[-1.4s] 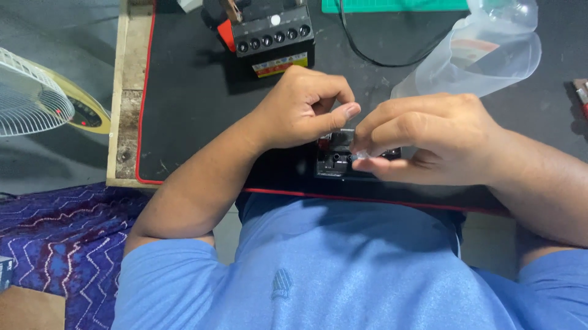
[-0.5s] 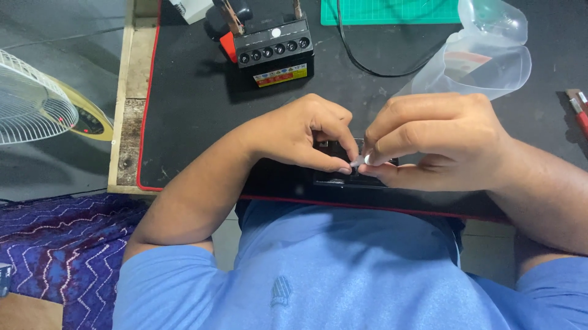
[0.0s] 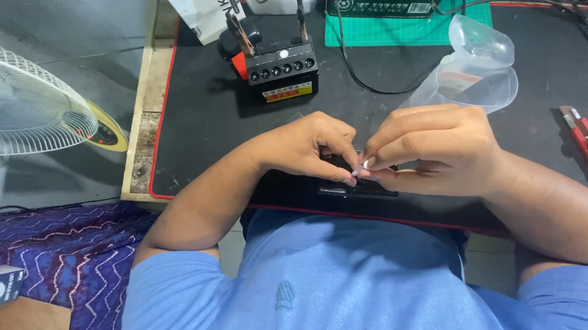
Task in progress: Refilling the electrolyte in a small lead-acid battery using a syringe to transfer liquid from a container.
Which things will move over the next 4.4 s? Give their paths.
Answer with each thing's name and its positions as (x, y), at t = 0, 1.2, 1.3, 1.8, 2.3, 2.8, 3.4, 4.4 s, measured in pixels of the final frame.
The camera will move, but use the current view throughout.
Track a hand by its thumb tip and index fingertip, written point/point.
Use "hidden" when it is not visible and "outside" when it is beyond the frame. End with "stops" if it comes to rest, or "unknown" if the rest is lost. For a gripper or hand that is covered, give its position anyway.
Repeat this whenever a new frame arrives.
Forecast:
right hand: (366, 176)/(370, 166) (366, 177)/(370, 164) (365, 175)/(370, 164) (371, 173)/(378, 159) (390, 150)/(396, 131) (365, 160)/(346, 164) (365, 187)/(354, 169) (365, 179)/(366, 159)

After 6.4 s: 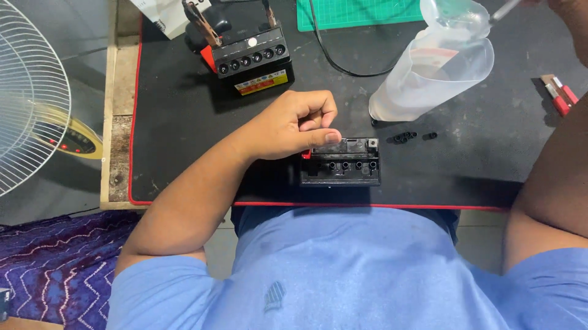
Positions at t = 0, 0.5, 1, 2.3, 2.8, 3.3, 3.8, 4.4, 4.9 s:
clear plastic syringe: hidden hidden (422, 140) (339, 157) (341, 155) (354, 150) (339, 157) stops
left hand: (340, 140)/(326, 133) (332, 110)/(314, 126) (332, 102)/(310, 120) (335, 170)/(341, 149) (334, 171)/(339, 151) (334, 170)/(329, 155) (332, 172)/(331, 153) (331, 169)/(336, 157) (333, 170)/(336, 164)

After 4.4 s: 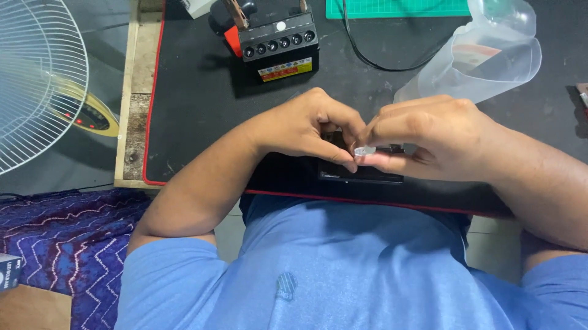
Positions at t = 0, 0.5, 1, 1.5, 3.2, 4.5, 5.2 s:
clear plastic syringe: (364, 151) (362, 154) (367, 148) (382, 147) outside (543, 100) (399, 142)
left hand: (354, 165)/(361, 152) (356, 165)/(359, 160) (355, 169)/(361, 157) (355, 168)/(358, 158) (347, 69)/(358, 83) (353, 75)/(352, 86) (361, 106)/(354, 107)
right hand: (366, 163)/(365, 152) (370, 152)/(367, 146) (366, 153)/(382, 146) (393, 148)/(415, 135) outside outside/(587, 122) (420, 135)/(429, 131)

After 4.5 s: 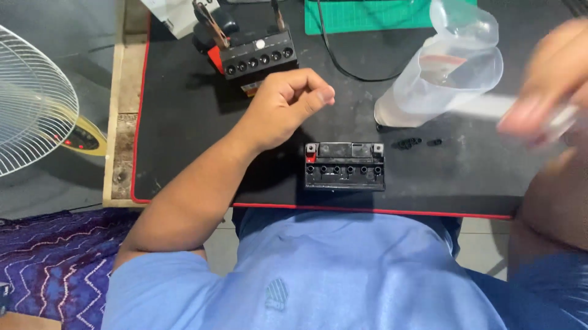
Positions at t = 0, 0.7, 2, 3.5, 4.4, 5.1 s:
clear plastic syringe: (505, 110) (368, 157) (350, 164) (340, 165) (341, 162) (343, 159)
left hand: (328, 92)/(329, 102) (337, 122)/(331, 123) (323, 132)/(324, 153) (338, 178)/(308, 160) (338, 178)/(337, 170) (339, 178)/(340, 171)
right hand: (581, 127)/(547, 130) (388, 150)/(395, 147) (365, 166)/(360, 161) (341, 171)/(332, 164) (342, 165)/(346, 158) (341, 166)/(353, 152)

